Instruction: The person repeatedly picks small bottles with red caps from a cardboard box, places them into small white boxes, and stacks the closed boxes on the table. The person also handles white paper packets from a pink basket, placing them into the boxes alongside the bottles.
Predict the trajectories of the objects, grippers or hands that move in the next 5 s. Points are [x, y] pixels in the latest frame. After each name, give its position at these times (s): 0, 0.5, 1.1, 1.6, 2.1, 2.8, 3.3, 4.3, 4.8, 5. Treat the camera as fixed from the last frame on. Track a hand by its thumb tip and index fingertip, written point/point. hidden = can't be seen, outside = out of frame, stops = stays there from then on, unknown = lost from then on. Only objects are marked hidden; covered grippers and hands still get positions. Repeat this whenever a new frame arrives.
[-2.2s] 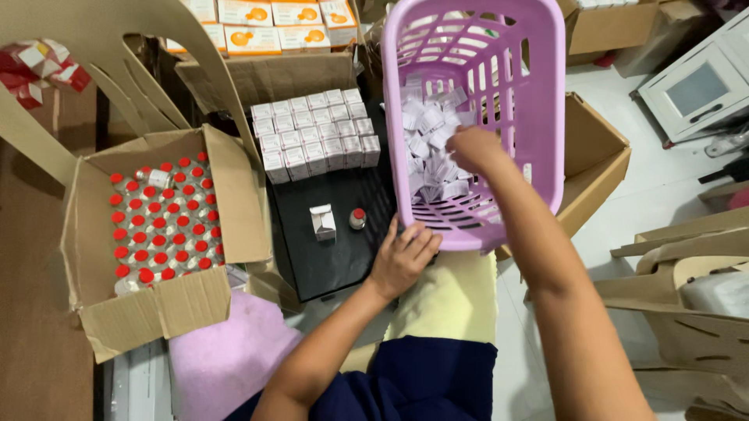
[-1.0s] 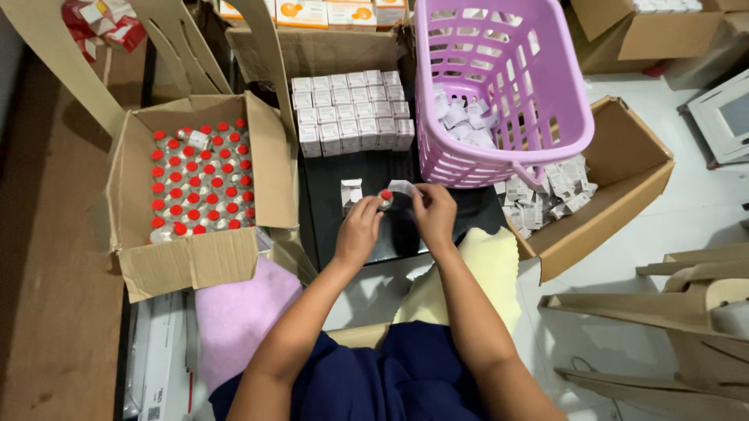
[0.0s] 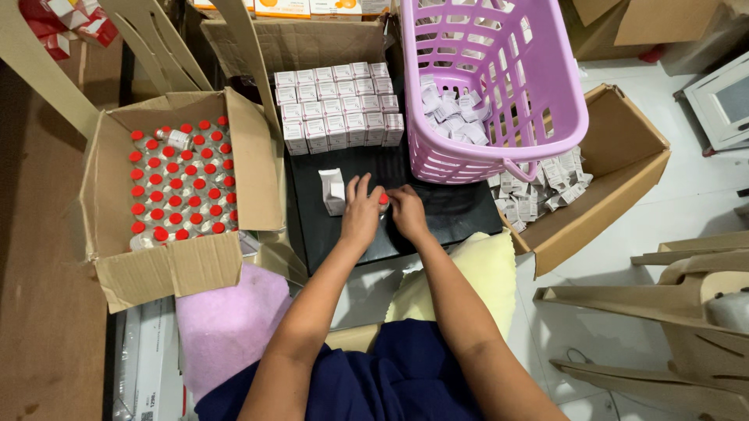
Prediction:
small white carton: [332, 192] [332, 192] [352, 163] [339, 179] [346, 188] [355, 198] [354, 200] [348, 201] stops
small red-capped bottle: [384, 202] [384, 199] [386, 198] [376, 181] [377, 172] [370, 197] [363, 200] [354, 199] [351, 202] [346, 200]
folded white paper leaflet: hidden hidden [380, 202] [365, 185] [362, 177] [362, 201] hidden hidden hidden hidden
left hand: [380, 206]/[381, 191] [385, 203]/[380, 194] [361, 183]/[355, 152] [349, 198]/[347, 183] [347, 207]/[363, 199] [358, 212]/[355, 196] [355, 215]/[352, 185] [354, 217]/[345, 192] [343, 225]/[343, 199] [352, 218]/[337, 190]
right hand: [391, 198]/[387, 192] [383, 207]/[389, 186] [379, 209]/[391, 188] [375, 191]/[371, 169] [369, 181]/[376, 155] [370, 213]/[361, 187] [364, 212]/[359, 191] [357, 214]/[355, 203] [344, 229]/[348, 214] [348, 223]/[349, 204]

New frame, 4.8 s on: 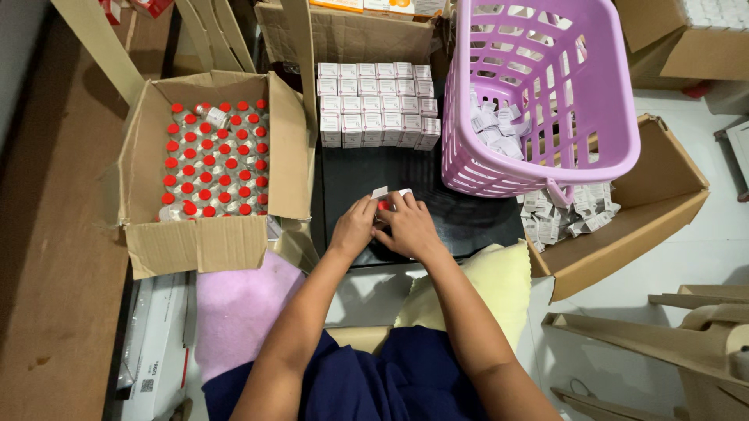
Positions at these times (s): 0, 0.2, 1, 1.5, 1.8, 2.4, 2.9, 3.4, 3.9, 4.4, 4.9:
small white carton: [384, 208] [379, 206] [378, 207] [378, 205] [342, 175] [333, 148] [343, 134] stops
left hand: [372, 228]/[375, 203] [382, 223]/[371, 195] [382, 216]/[372, 195] [382, 219]/[375, 193] [360, 187]/[338, 169] [349, 159]/[325, 141] [460, 231]/[454, 208] [553, 256]/[559, 249] [544, 252]/[553, 245] [543, 252]/[552, 243] [533, 258]/[540, 251]
right hand: [375, 233]/[380, 219] [379, 227]/[382, 209] [372, 216]/[377, 204] [372, 224]/[375, 208] [379, 217]/[382, 199] [381, 216]/[383, 199] [509, 206]/[525, 203] [562, 245]/[562, 244] [505, 260]/[525, 262] [508, 270]/[515, 260] [520, 278]/[520, 276]

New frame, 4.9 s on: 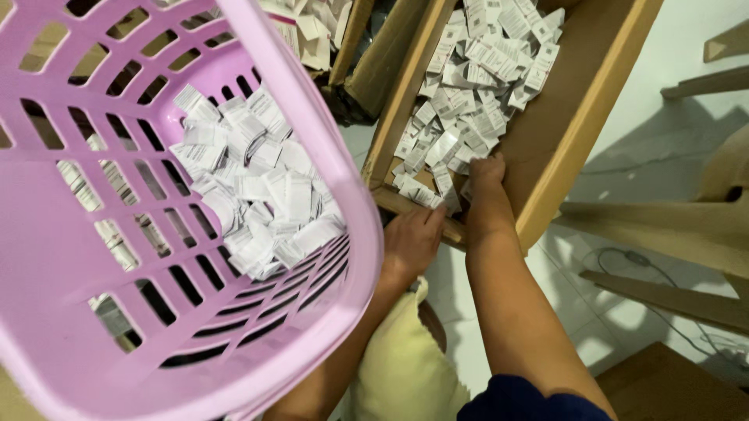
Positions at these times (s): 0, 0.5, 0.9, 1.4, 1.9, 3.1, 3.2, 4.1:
small white carton: hidden [488, 159] [351, 373] [104, 403] [136, 378] [127, 345] [87, 380] [87, 380]
left hand: [439, 225]/[443, 208] [464, 227]/[457, 194] [396, 410]/[276, 400] [142, 417]/[57, 419] [172, 373]/[91, 371] [163, 347]/[66, 345] [143, 388]/outside outside
right hand: [475, 174]/[476, 167] [503, 169]/[507, 158] [391, 391]/[365, 354] [126, 380]/[110, 377] [132, 369]/[129, 361] [189, 295]/[188, 270] [164, 316]/[157, 286] outside

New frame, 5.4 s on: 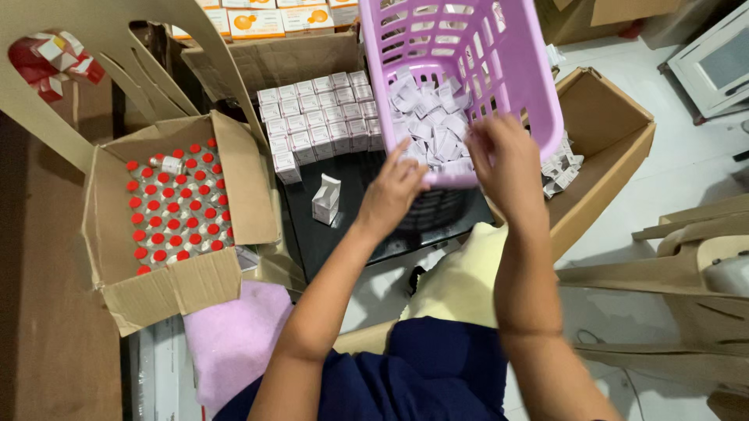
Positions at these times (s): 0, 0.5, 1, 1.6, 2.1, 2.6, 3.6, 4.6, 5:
small white carton: [326, 200] [326, 200] [326, 200] [326, 200] [326, 200] [326, 200] [339, 176] [347, 218] [346, 215]
small red-capped bottle: hidden [361, 217] [361, 217] [361, 217] [367, 216] [363, 211] [374, 199] [360, 216] [356, 215]
folded white paper leaflet: hidden hidden [432, 93] [419, 202] [366, 208] [364, 216] [366, 201] [357, 219] [352, 215]
left hand: [425, 187]/[426, 170] [422, 212]/[421, 200] [424, 201]/[424, 185] [384, 199]/[381, 177] [371, 228]/[358, 212] [373, 218]/[356, 208] [342, 198]/[341, 177] [349, 228]/[349, 201] [346, 227]/[346, 199]
right hand: [470, 143]/[477, 136] [400, 127]/[397, 110] [430, 97]/[430, 96] [431, 200]/[432, 190] [378, 213]/[380, 208] [369, 228]/[372, 199] [366, 210]/[380, 181] [367, 227]/[352, 206] [359, 225]/[357, 203]

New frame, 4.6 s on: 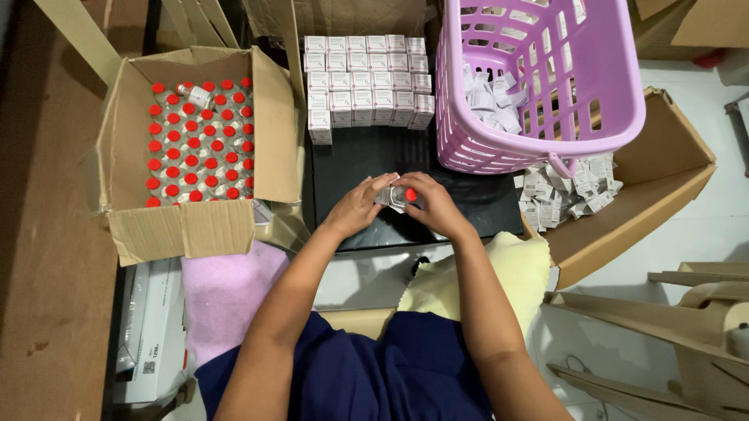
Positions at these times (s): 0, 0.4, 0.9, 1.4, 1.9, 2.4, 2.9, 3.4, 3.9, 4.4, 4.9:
small white carton: [386, 194] [386, 192] [386, 193] [388, 189] [385, 191] [381, 197] [372, 194] [366, 171] [341, 130] [345, 123] [351, 122]
small red-capped bottle: [404, 195] [399, 193] [395, 194] [385, 186] [381, 190] hidden hidden hidden hidden hidden hidden
left hand: [383, 205]/[390, 177] [381, 203]/[388, 175] [379, 204]/[387, 178] [381, 204]/[375, 178] [376, 210]/[374, 184] [384, 202]/[375, 187] [379, 207]/[363, 182] [374, 188]/[359, 170] [360, 143]/[336, 125] [356, 142]/[341, 121] [398, 155]/[378, 129]
right hand: [404, 208]/[394, 183] [396, 204]/[398, 180] [395, 203]/[395, 183] [391, 212]/[387, 196] [386, 218]/[383, 189] [398, 189]/[407, 183] [368, 204]/[374, 196] [381, 207]/[386, 184] [383, 203]/[386, 182] [383, 206]/[385, 186] [397, 200]/[402, 182]

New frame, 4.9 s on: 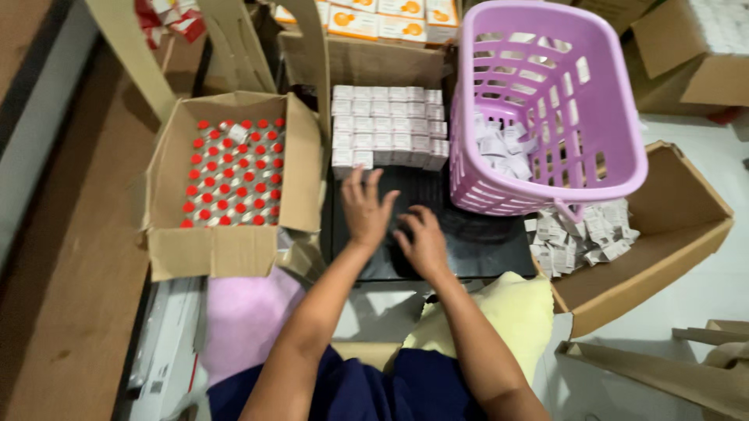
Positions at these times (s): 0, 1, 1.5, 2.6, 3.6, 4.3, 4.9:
pink plastic basket: [543, 109] [526, 116] [533, 102] [527, 134] stops
folded white paper leaflet: hidden [481, 124] [535, 93] [379, 206] hidden [374, 173] [374, 173]
small red-capped bottle: [234, 132] [234, 132] [234, 132] [233, 124] [400, 213] [414, 221] [414, 221]
left hand: [397, 192]/[378, 170] [490, 249]/[483, 233] [504, 217]/[493, 196] [229, 120]/[216, 110] [398, 213]/[402, 206] [493, 261]/[499, 248] [541, 288]/[545, 271]
right hand: [397, 233]/[401, 216] [493, 141]/[478, 125] [533, 102]/[538, 96] [376, 213]/[378, 193] [421, 229]/[422, 218] [502, 251]/[502, 245] [537, 254]/[541, 246]

